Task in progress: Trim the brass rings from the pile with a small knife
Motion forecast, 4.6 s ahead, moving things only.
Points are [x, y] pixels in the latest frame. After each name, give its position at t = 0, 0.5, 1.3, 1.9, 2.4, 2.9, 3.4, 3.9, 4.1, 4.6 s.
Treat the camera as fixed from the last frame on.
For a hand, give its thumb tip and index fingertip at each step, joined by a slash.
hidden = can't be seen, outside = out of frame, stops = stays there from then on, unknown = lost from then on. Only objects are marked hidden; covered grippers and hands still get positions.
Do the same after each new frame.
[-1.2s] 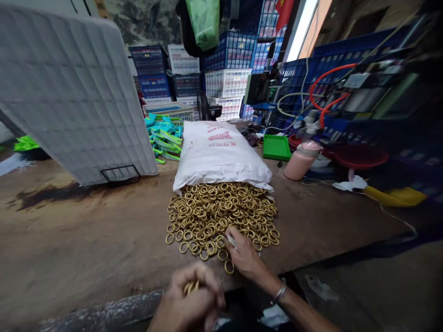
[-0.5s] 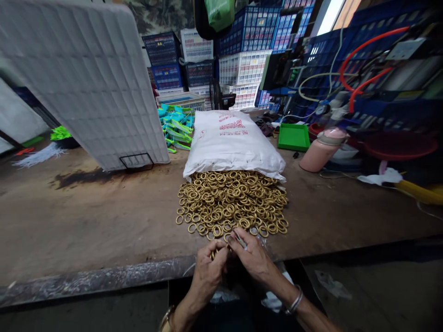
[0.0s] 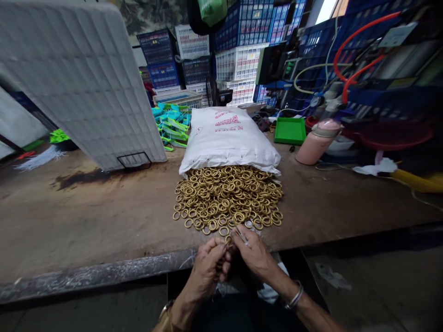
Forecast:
small knife with pale handle: [242, 236] [233, 249] [241, 238] [227, 241] [242, 237] [236, 239] [237, 239] [233, 247] [230, 246] [230, 243]
brass ring: [228, 241] [228, 241] [228, 241] [228, 240] [228, 240] [224, 243] [226, 244] [222, 243] [220, 245] [221, 249]
left hand: [225, 242]/[226, 249] [227, 244]/[226, 254] [232, 270]/[231, 278] [237, 266]/[239, 267] [227, 247]/[224, 245] [225, 246]/[227, 253] [224, 244]/[226, 251] [219, 241]/[218, 247] [220, 242]/[219, 249] [223, 251]/[221, 262]
right hand: [234, 234]/[234, 242] [244, 254]/[232, 247] [249, 243]/[242, 239] [235, 246]/[231, 235] [231, 235]/[232, 238] [226, 237]/[230, 246] [228, 236]/[229, 245] [236, 252]/[227, 250] [238, 255]/[227, 249] [238, 253]/[230, 247]

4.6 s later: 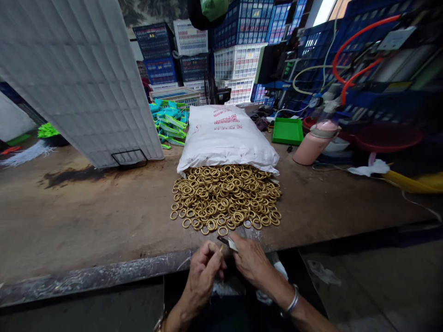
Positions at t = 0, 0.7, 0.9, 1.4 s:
small knife with pale handle: [228, 243] [223, 232] [227, 235] [234, 237]
brass ring: [221, 250] [205, 255] [208, 257] hidden
brass ring: [222, 231] [222, 236] [222, 238] [222, 242]
left hand: [223, 252]/[221, 263] [207, 243]/[210, 244] [210, 238]/[213, 242] [223, 241]/[222, 254]
right hand: [237, 253]/[228, 247] [230, 235]/[226, 229] [232, 238]/[226, 234] [223, 236]/[226, 243]

